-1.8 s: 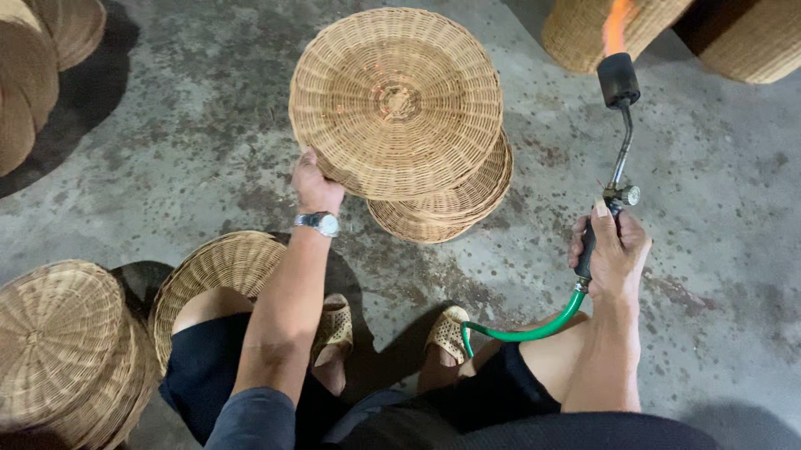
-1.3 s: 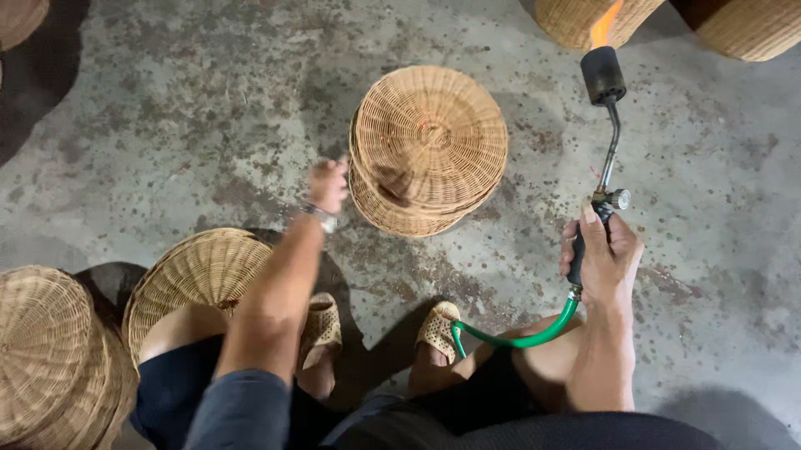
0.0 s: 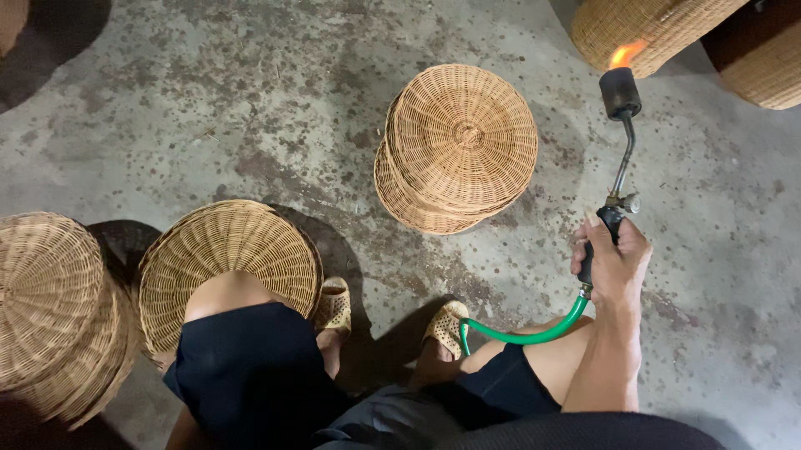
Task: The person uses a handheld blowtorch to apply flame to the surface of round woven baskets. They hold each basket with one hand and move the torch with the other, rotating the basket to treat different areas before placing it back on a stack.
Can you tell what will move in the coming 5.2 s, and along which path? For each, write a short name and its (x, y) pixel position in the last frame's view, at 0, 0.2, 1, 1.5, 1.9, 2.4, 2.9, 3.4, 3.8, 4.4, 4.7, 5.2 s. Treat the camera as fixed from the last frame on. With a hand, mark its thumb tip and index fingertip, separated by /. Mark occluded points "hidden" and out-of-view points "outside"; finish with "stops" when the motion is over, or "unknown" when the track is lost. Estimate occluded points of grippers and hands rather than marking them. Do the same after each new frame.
blowtorch with green hose: (616, 191) (615, 190) (582, 178) (417, 198) (453, 194) (411, 201) (472, 177) (473, 145) (472, 147) (472, 127) (466, 116) (418, 105)
round woven basket lid with handle: (230, 281) (230, 281) (201, 199) (283, 59) (280, 41) (275, 36) (262, 34) (280, 53) (289, 65) (296, 79) (303, 87) (303, 96)
left hand: (148, 309)/(129, 312) (147, 314)/(128, 319) (139, 243)/(131, 239) (156, 63)/(163, 88) (148, 72)/(166, 71) (143, 81)/(160, 80) (118, 77)/(137, 75) (143, 77)/(161, 86) (160, 82)/(172, 98) (176, 84)/(184, 104) (185, 88)/(193, 106) (197, 85)/(199, 111)
right hand: (590, 216)/(590, 227) (590, 218)/(590, 229) (563, 207)/(563, 220) (428, 232)/(433, 245) (452, 228)/(456, 247) (423, 240)/(420, 254) (474, 211)/(472, 233) (474, 177)/(474, 202) (477, 179)/(478, 204) (473, 160)/(475, 183) (463, 148)/(471, 174) (429, 143)/(440, 169)

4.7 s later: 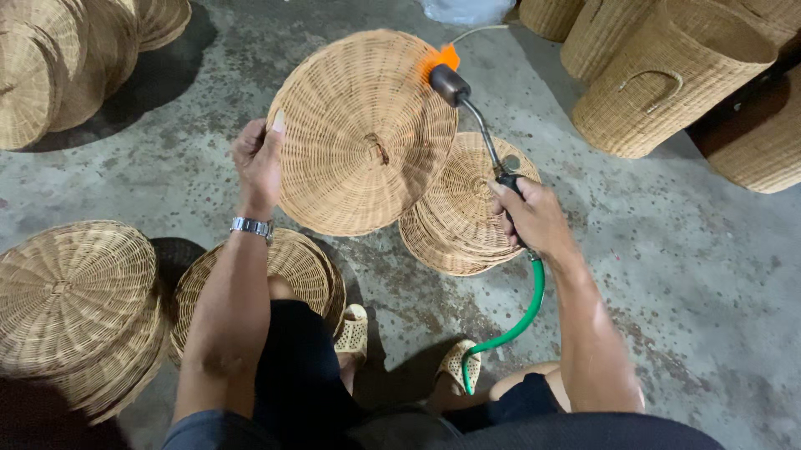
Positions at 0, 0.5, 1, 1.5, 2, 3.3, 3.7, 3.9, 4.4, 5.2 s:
blowtorch with green hose: (496, 162) (459, 151) (469, 158) (480, 162) (441, 188) (483, 208) (451, 204) (460, 219) (510, 170) (593, 131)
round woven basket lid with handle: (364, 134) (363, 141) (366, 138) (363, 136) (370, 127) (321, 75) (326, 85) (329, 83) (389, 78) (441, 185)
left hand: (276, 128)/(278, 141) (284, 127)/(281, 146) (285, 127)/(285, 144) (284, 125)/(282, 144) (281, 126)/(286, 140) (221, 120)/(237, 120) (231, 126)/(242, 122) (228, 124)/(239, 120) (270, 126)/(280, 116) (333, 149)/(344, 151)
right hand: (493, 187)/(497, 209) (467, 180)/(473, 202) (472, 188)/(473, 206) (486, 192)/(485, 213) (450, 218)/(451, 237) (485, 233)/(481, 250) (456, 238)/(451, 254) (469, 253)/(463, 267) (490, 192)/(487, 193) (551, 189)/(569, 177)

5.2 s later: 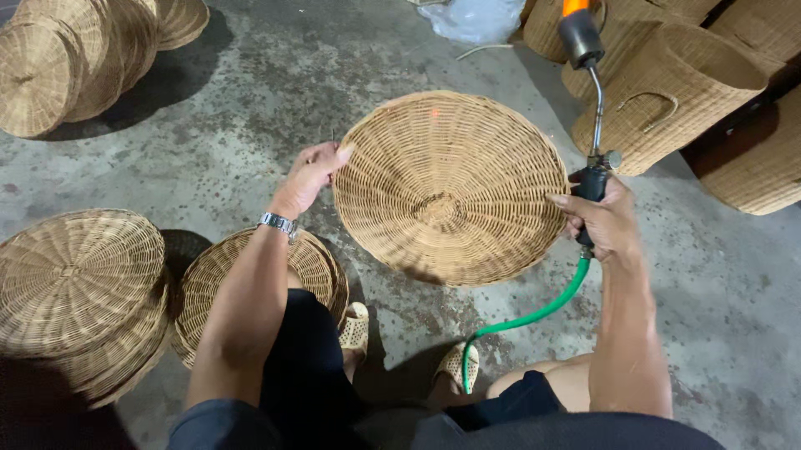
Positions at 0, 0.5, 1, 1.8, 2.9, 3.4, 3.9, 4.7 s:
blowtorch with green hose: (596, 144) (568, 160) (483, 213) (457, 248) (477, 215) (494, 241) (436, 257) (518, 224)
round woven basket lid with handle: (448, 190) (436, 222) (409, 177) (362, 100) (376, 107) (374, 111) (358, 93) (384, 125)
left hand: (345, 152)/(355, 155) (373, 176)/(376, 181) (345, 150)/(348, 156) (278, 120)/(290, 121) (279, 117)/(292, 118) (278, 122)/(290, 122) (267, 117)/(281, 117) (290, 122)/(297, 115)
right hand: (554, 197)/(571, 186) (548, 192)/(556, 200) (482, 246)/(483, 262) (459, 284)/(464, 300) (479, 241)/(482, 261) (495, 268)/(497, 286) (446, 292)/(454, 312) (520, 250)/(520, 270)

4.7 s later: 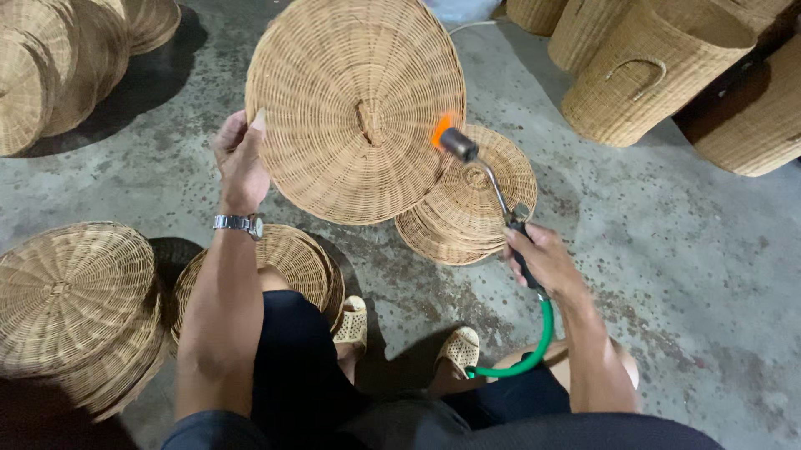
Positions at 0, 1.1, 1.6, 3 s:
blowtorch with green hose: (503, 205) (502, 225) (505, 199) (574, 188)
round woven basket lid with handle: (357, 112) (365, 161) (366, 179) (331, 217)
left hand: (256, 117)/(263, 109) (304, 136)/(306, 116) (320, 143)/(320, 122) (308, 176)/(298, 158)
right hand: (506, 231)/(508, 252) (505, 246)/(506, 262) (507, 222)/(508, 241) (562, 214)/(556, 228)

